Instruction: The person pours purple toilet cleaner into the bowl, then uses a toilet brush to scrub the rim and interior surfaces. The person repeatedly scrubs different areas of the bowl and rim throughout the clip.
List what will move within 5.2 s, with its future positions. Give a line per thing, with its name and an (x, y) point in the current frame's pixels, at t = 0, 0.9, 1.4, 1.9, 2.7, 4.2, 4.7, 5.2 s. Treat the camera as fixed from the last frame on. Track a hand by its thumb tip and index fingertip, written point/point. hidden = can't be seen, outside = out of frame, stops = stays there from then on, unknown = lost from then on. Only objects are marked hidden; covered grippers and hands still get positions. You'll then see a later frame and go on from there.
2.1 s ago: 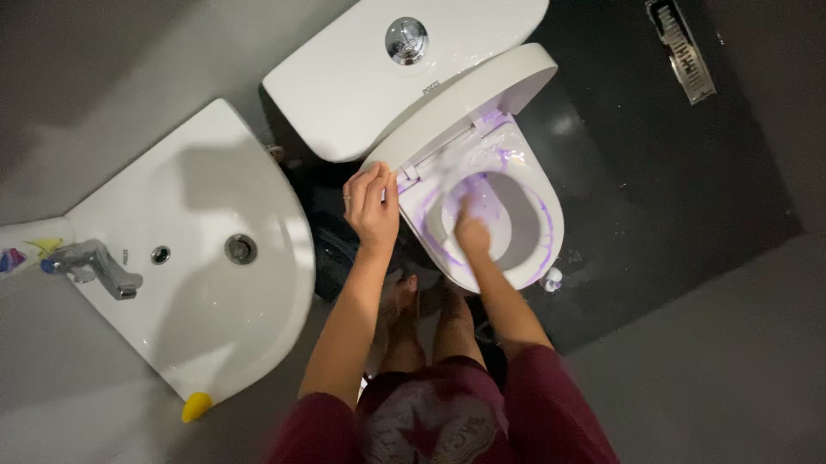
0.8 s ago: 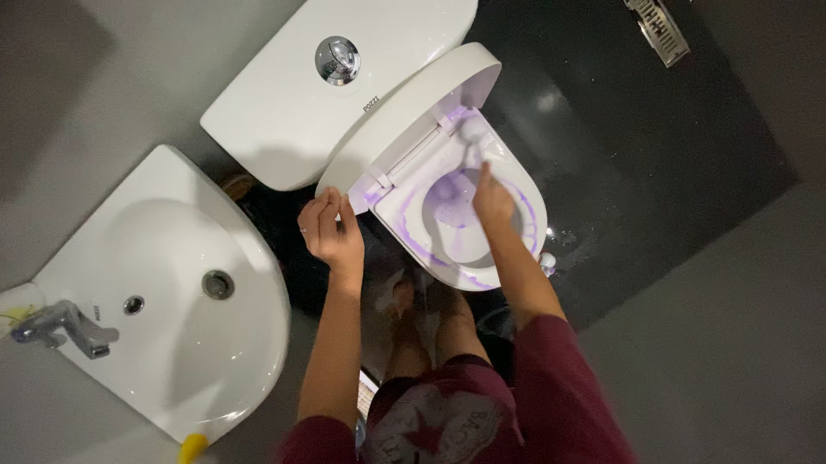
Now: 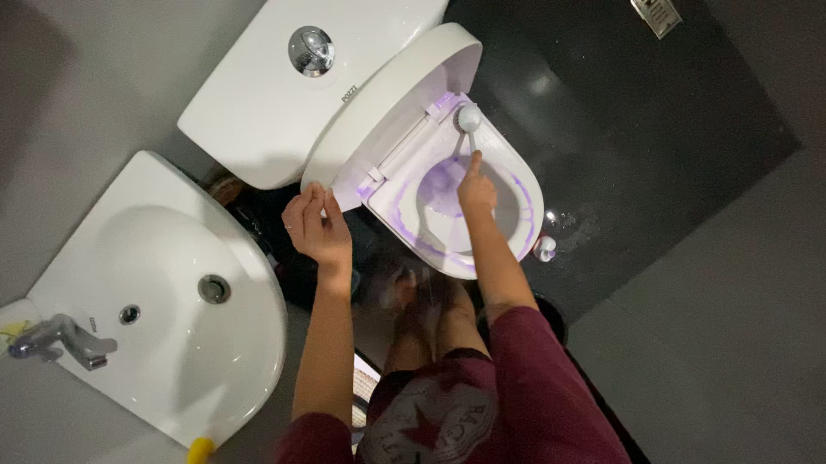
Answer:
white and grey toilet brush: (474, 148) (428, 216) (455, 184) (406, 228) (415, 231) (424, 217) (407, 253) (404, 254)
left hand: (328, 187)/(321, 187) (329, 189)/(321, 188) (332, 195)/(325, 195) (324, 206)/(316, 205) (306, 303)/(305, 294) (349, 324)/(350, 314) (349, 332)/(348, 323) (339, 343)/(338, 334)
right hand: (476, 182)/(486, 154) (422, 226)/(438, 205) (441, 194)/(451, 188) (416, 250)/(413, 222) (422, 256)/(419, 232) (422, 247)/(429, 225) (421, 275)/(420, 256) (419, 277)/(411, 252)

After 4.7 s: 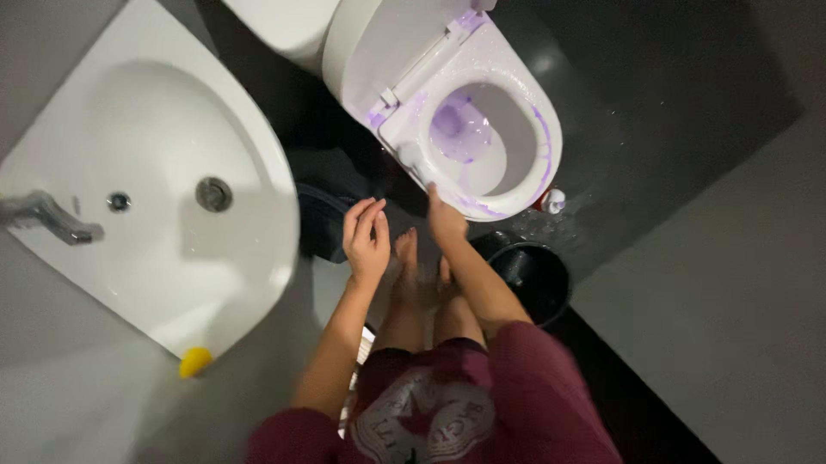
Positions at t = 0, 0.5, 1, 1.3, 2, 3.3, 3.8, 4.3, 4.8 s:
white and grey toilet brush: (427, 184) (425, 181) (408, 168) (433, 207) (426, 183) (491, 212) (457, 186) (516, 202) (503, 230)
left hand: (379, 213)/(379, 202) (366, 230)/(366, 220) (363, 236)/(362, 226) (366, 236)/(366, 225) (378, 240)/(377, 230) (428, 229)/(433, 219) (404, 214)/(406, 203) (415, 212)/(419, 203) (436, 202)/(441, 192)
right hand: (441, 208)/(440, 189) (440, 206)/(432, 179) (426, 199)/(412, 170) (439, 229)/(428, 198) (436, 209)/(430, 184) (480, 222)/(488, 212) (462, 192)/(467, 184) (508, 214)/(526, 201) (495, 242)/(510, 230)

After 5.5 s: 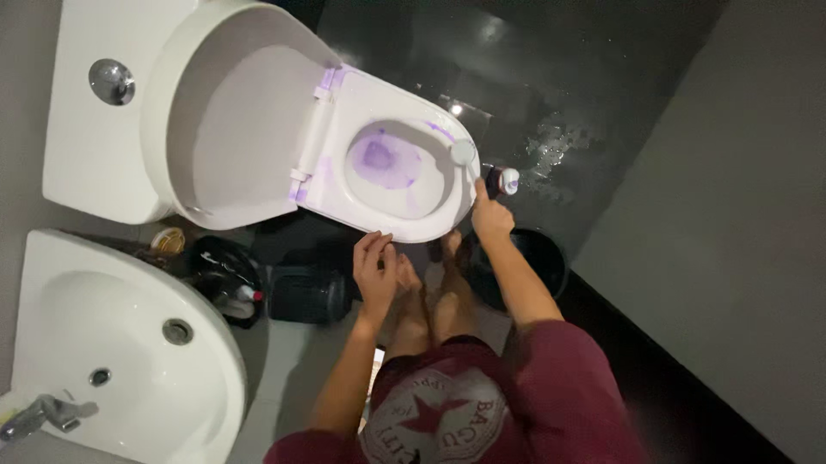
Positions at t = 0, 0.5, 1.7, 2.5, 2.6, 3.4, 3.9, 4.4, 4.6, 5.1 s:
white and grey toilet brush: (476, 180) (472, 169) (429, 121) (426, 70) (479, 51) (435, 39) (457, 55) (503, 83) (450, 64) (400, 58)
left hand: (389, 247)/(388, 237) (388, 237)/(386, 227) (366, 224)/(362, 215) (354, 225)/(351, 216) (354, 223)/(351, 215) (357, 223)/(353, 213) (357, 210)/(354, 202) (364, 215)/(362, 206) (358, 219)/(356, 210) (354, 227)/(352, 218)
right hand: (480, 203)/(481, 182) (479, 193)/(477, 167) (425, 138)/(432, 118) (434, 88)/(439, 79) (478, 65)/(483, 59) (446, 44)/(449, 42) (458, 63)/(464, 55) (503, 96)/(507, 84) (459, 70)/(466, 68) (411, 65)/(416, 60)

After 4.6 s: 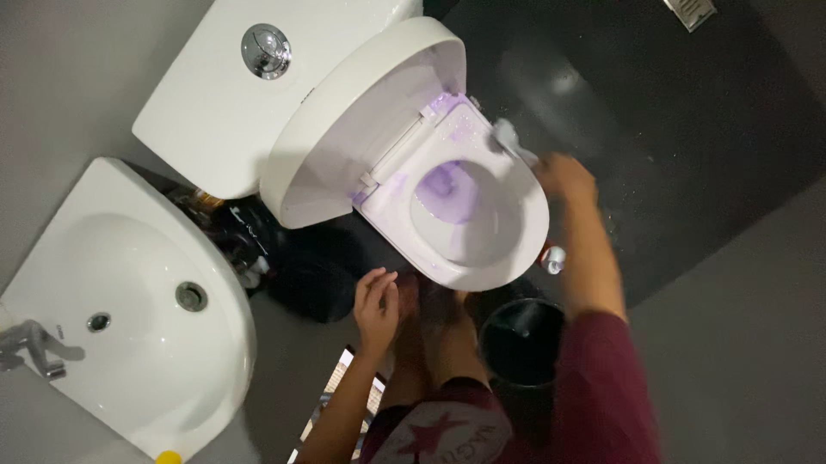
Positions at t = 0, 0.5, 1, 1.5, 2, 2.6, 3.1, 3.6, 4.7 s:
white and grey toilet brush: (529, 155) (486, 127) (466, 142) (552, 254) (556, 226) (531, 186) (533, 265) (502, 291) (464, 319)
left hand: (391, 284)/(393, 275) (385, 291)/(387, 282) (370, 296)/(372, 286) (363, 300)/(365, 291) (375, 306)/(378, 298) (405, 293)/(406, 284) (411, 301)/(414, 293) (382, 351)/(386, 344) (348, 382)/(350, 378)
right hand: (535, 166)/(541, 163) (493, 140)/(499, 135) (478, 165)/(479, 136) (548, 255)/(556, 249) (553, 236)/(560, 224) (537, 203)/(539, 193) (533, 274)/(539, 262) (492, 299)/(504, 292) (453, 341)/(458, 317)

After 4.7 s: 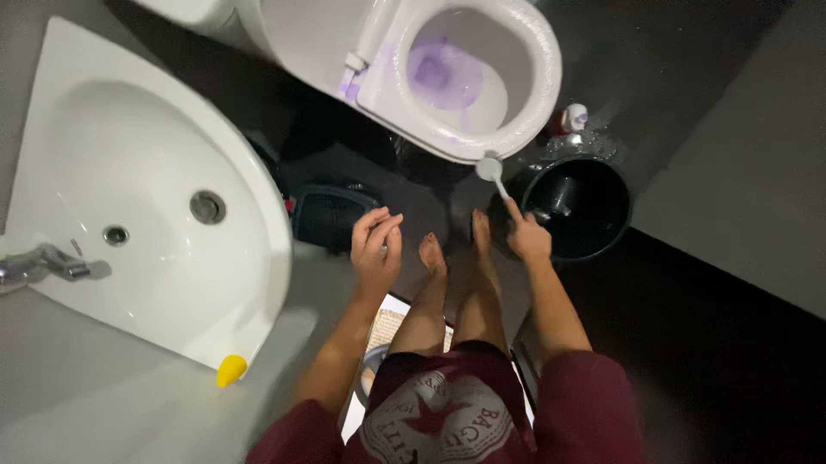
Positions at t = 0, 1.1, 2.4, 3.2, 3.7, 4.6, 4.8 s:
white and grey toilet brush: (506, 197) (449, 167) (436, 63) (446, 19) (451, 78) (408, 41) (419, 22)
left hand: (394, 226)/(397, 217) (361, 211)/(363, 203) (261, 17)/outside outside outside outside outside
right hand: (499, 227)/(499, 197) (452, 192)/(449, 164) (448, 85)/(444, 64) (444, 60)/(449, 51) (458, 69)/(456, 75) (409, 59)/(419, 51) (420, 49)/(430, 33)

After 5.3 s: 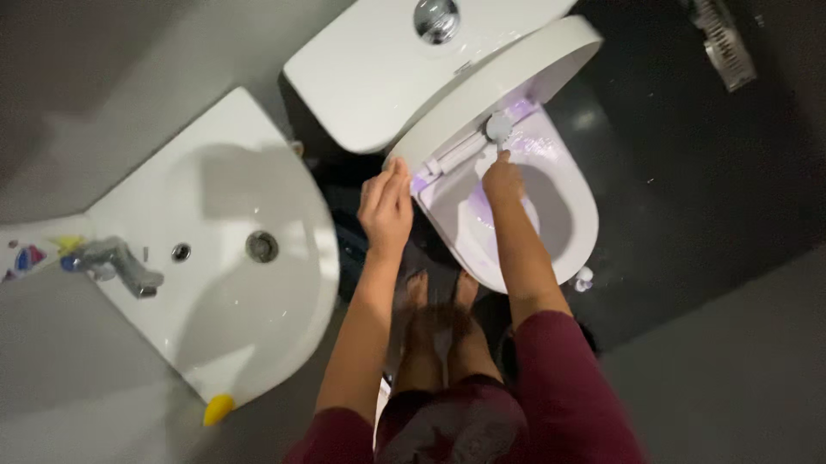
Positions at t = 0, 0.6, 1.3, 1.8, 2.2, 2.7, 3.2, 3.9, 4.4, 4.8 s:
white and grey toilet brush: (501, 150) (427, 205) (442, 217) (447, 228) (457, 243) (514, 165) (557, 132) (559, 125) (552, 119) (549, 118)
left hand: (405, 173)/(399, 160) (403, 174)/(393, 160) (404, 179)/(401, 164) (407, 181)/(405, 166) (410, 179)/(408, 166) (413, 181)/(411, 171) (416, 182)/(414, 171) (416, 178)/(413, 163) (414, 176)/(411, 161) (412, 170)/(409, 156)
right hand: (492, 171)/(503, 154) (427, 216)/(433, 206) (440, 227)/(437, 210) (448, 250)/(445, 213) (452, 245)/(450, 209) (490, 190)/(483, 190) (522, 143)/(539, 133) (530, 139)/(547, 129) (523, 134)/(540, 124) (519, 135)/(535, 124)

